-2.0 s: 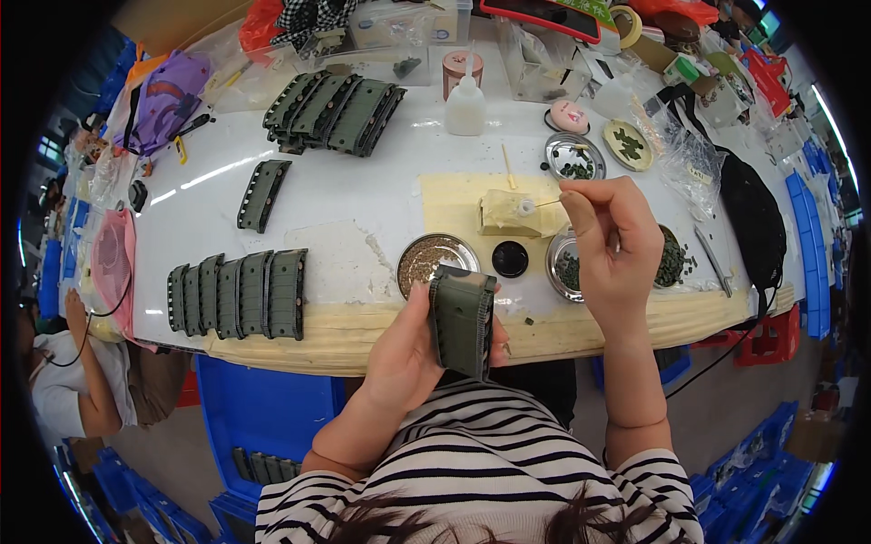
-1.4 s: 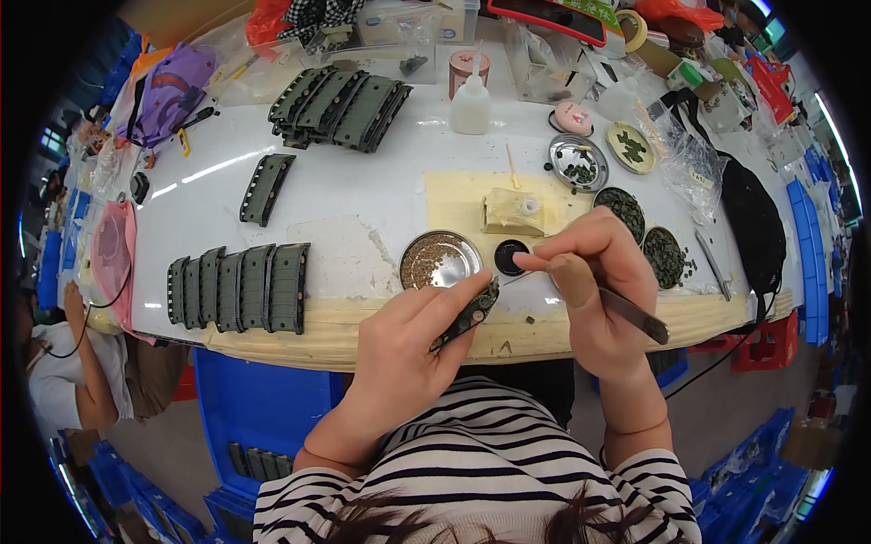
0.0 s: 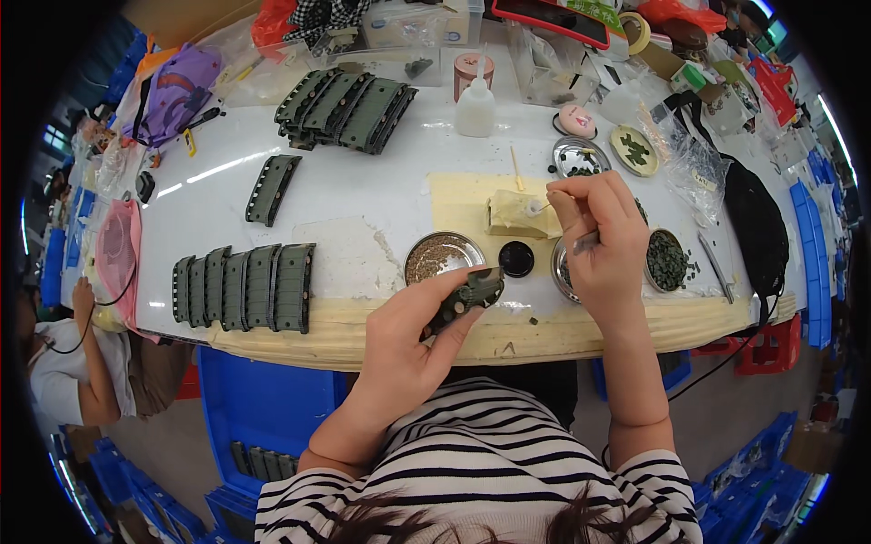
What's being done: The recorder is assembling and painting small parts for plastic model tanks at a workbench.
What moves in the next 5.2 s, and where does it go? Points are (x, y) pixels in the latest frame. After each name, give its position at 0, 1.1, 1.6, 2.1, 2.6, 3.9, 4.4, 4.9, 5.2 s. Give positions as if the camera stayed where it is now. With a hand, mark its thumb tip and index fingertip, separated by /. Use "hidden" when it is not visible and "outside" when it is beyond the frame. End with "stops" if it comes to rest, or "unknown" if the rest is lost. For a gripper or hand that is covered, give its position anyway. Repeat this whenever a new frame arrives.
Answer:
green model tank panel: (463, 299) (344, 305) (329, 296) (324, 296) (335, 303) (324, 450) stops
pair of green tank panels: (279, 287) (279, 287) (279, 287) (279, 287) (291, 277) (289, 428) (289, 447) stops
bunch of three green tank panels: (219, 288) (219, 288) (219, 288) (219, 288) (219, 288) (219, 288) (216, 291) (202, 357) (207, 435)
metal tweezers: (587, 242) (635, 323) (623, 342) (619, 344) (615, 349) (580, 402) (589, 390) (617, 386) (603, 401)
left hand: (469, 318)/(473, 274) (403, 335)/(341, 265) (350, 301)/(312, 264) (352, 299)/(305, 260) (357, 308)/(296, 239) (320, 444)/(282, 417) (251, 292)/(205, 270) (239, 357)/(191, 313) (233, 435)/(191, 419)
right hand: (557, 198)/(564, 191) (583, 266)/(587, 249) (567, 286)/(569, 272) (562, 291)/(564, 277) (560, 302)/(563, 287) (510, 357)/(521, 327) (522, 349)/(532, 326) (559, 339)/(561, 319) (543, 362)/(551, 332)

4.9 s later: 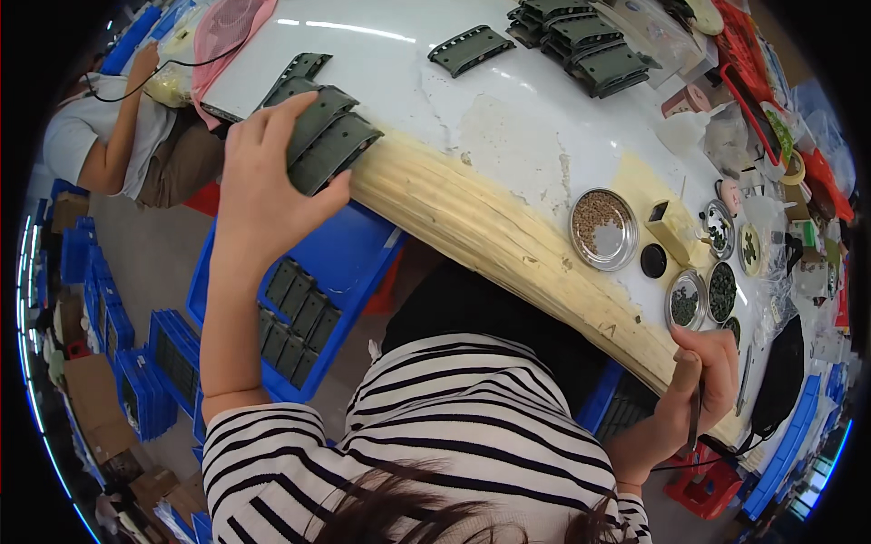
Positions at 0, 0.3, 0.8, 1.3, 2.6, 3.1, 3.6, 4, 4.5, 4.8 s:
bunch of three green tank panels: (321, 133) (214, 246) (242, 256) stops
stack of green tank panels: hidden hidden hidden hidden hidden hidden (311, 227) (329, 168) (545, 119) (534, 105)
metal tweezers: (695, 408) (691, 412) (678, 414) (676, 405) (674, 424) (681, 411) (675, 405) (672, 411) (680, 411) (683, 409)
left hand: (331, 173)/(314, 94) (238, 261)/(203, 220) (267, 269)/(251, 237) (247, 229)/(233, 216) (396, 200)/(386, 170) (391, 186)/(379, 160) (303, 224)/(284, 229) (314, 168)/(274, 148) (548, 113)/(534, 76) (401, 27)/(385, 18)
right hand: (680, 344)/(679, 331) (675, 353)/(672, 335) (657, 358)/(658, 340) (650, 348)/(654, 332) (647, 367)/(655, 349) (662, 359)/(661, 348) (640, 351)/(650, 334) (637, 356)/(649, 339) (650, 359)/(658, 346) (649, 357)/(659, 341)

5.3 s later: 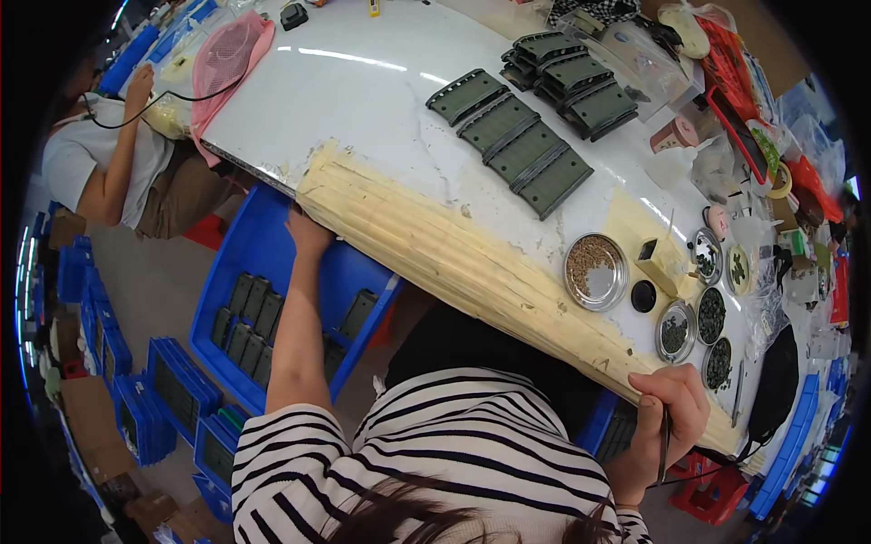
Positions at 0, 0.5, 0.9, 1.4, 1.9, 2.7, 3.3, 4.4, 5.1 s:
stack of green tank panels: hidden hidden hidden hidden hidden (291, 250) (231, 168) (500, 114) (490, 118)
green model tank panel: hidden hidden hidden hidden hidden hidden hidden (559, 156) (594, 372)
metal tweezers: (664, 437) (655, 445) (656, 444) (651, 446) (653, 446) (655, 428) (651, 432) (659, 436) (635, 428)
left hand: (334, 217)/(306, 193) (315, 172)/(316, 155) (311, 187)/(307, 168) (340, 215)/(324, 183) (352, 197)/(337, 158) (285, 250)/(284, 257) (215, 183)/(211, 146) (554, 193)/(544, 169) (547, 381)/(557, 370)
right hand: (628, 395)/(641, 375) (613, 400)/(630, 380) (617, 398)/(630, 381) (615, 402)/(627, 385) (620, 402)/(630, 387) (618, 386)/(628, 371) (611, 389)/(623, 371) (622, 392)/(635, 377) (588, 406)/(636, 338)

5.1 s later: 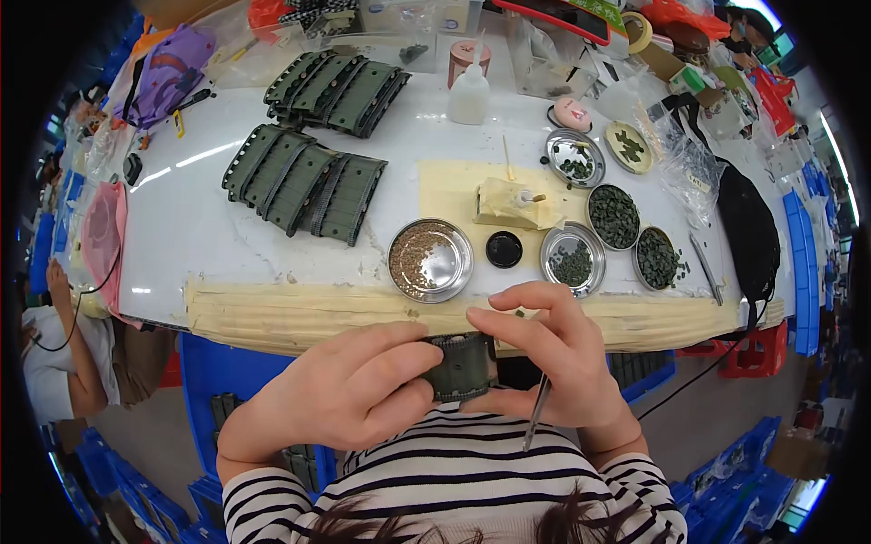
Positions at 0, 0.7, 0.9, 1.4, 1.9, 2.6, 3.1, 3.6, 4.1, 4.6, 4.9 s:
green model tank panel: (457, 367) (435, 284) (413, 287) (404, 286) (403, 286) (475, 317) (476, 317) (478, 315) (420, 286) (404, 292) (402, 289)
metal tweezers: (538, 405) (635, 366) (646, 323) (596, 319) (595, 323) (569, 324) (572, 323) (574, 322) (588, 275) (579, 274) (601, 299)
left hand: (417, 394)/(411, 384) (398, 292)/(445, 238) (387, 292)/(422, 244) (383, 281)/(414, 245) (388, 283)/(406, 241) (450, 288)/(476, 321) (451, 286)/(477, 319) (453, 288)/(478, 314) (431, 306)/(398, 225) (408, 287)/(404, 242) (396, 279)/(403, 243)
right hand: (476, 400)/(481, 315) (631, 354)/(587, 281) (693, 333)/(606, 287) (568, 294)/(576, 266) (568, 294)/(575, 266) (518, 328)/(509, 311) (534, 328)/(513, 311) (522, 320)/(510, 311) (551, 257)/(538, 254) (533, 259)/(532, 253) (555, 283)/(544, 277)

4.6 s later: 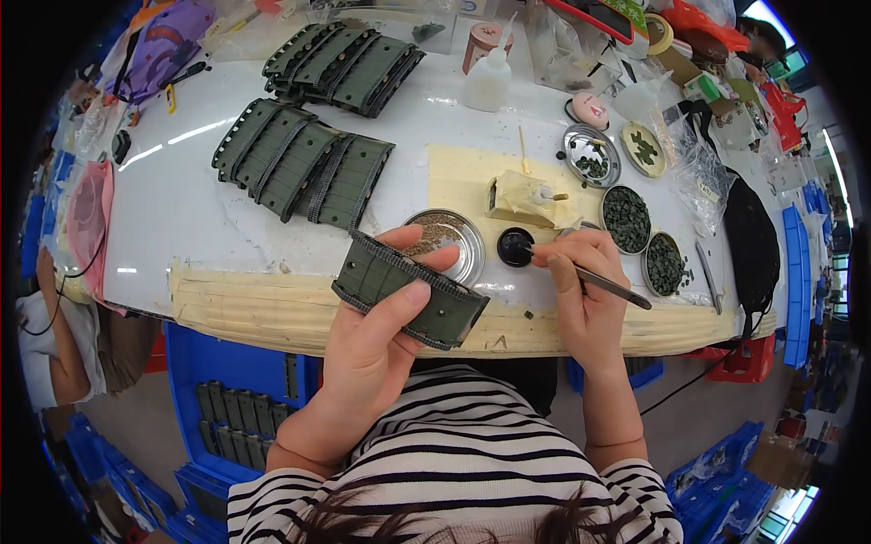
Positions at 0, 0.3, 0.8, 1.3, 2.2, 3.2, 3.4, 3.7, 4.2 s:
green model tank panel: (410, 290) (407, 285) (419, 286) (420, 285) (421, 287) (418, 288) (418, 288) (427, 289) (433, 290)
metal tweezers: (592, 277) (618, 307) (594, 335) (592, 337) (582, 351) (574, 352) (572, 354) (577, 365) (575, 375)
left hand: (416, 285)/(410, 234) (402, 276)/(409, 235) (417, 277)/(421, 238) (422, 274)/(424, 239) (422, 274)/(426, 241) (423, 277)/(421, 242) (423, 278)/(424, 245) (426, 279)/(431, 242) (425, 278)/(441, 244)
right hand: (545, 259)/(544, 252) (572, 288)/(559, 281) (536, 330)/(517, 313) (533, 330)/(519, 312) (551, 343)/(519, 319) (538, 334)/(514, 322) (532, 339)/(512, 324) (520, 354)/(519, 333) (518, 377)/(516, 338)

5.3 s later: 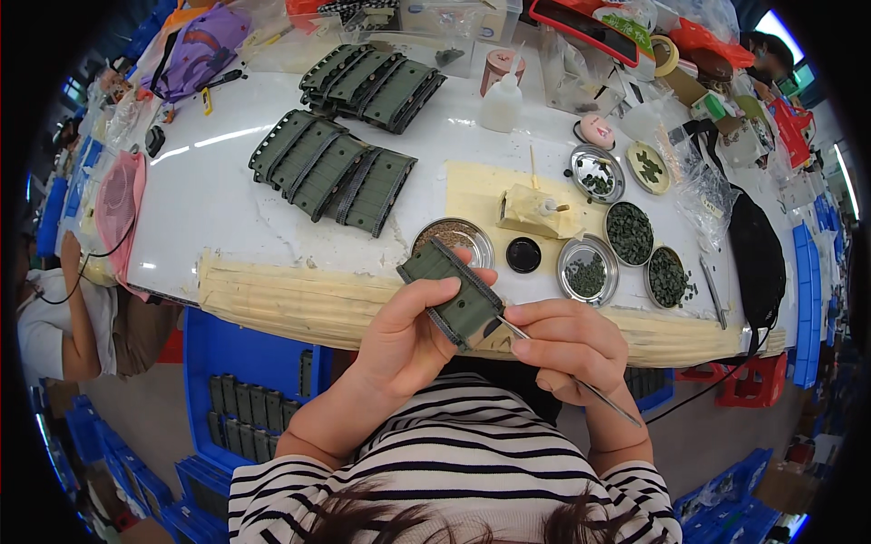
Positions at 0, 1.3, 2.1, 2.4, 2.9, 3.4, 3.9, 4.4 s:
green model tank panel: (450, 292) (436, 241) (460, 262) (460, 261) (461, 263) (455, 259) (447, 256) (447, 263)
metal tweezers: (572, 373) (581, 396) (568, 363) (565, 362) (560, 367) (559, 371) (575, 392) (560, 390)
left hand: (443, 284)/(465, 255) (366, 213)/(437, 235) (379, 221)/(448, 237) (381, 222)/(451, 236) (384, 226)/(451, 236) (371, 226)/(445, 229) (401, 232)/(442, 175) (420, 254)/(439, 171)
right hand: (527, 367)/(520, 343) (510, 408)/(525, 345) (511, 342)/(507, 302) (516, 337)/(510, 305) (518, 334)/(508, 303) (495, 356)/(501, 317) (504, 386)/(520, 347) (496, 376)/(507, 340)

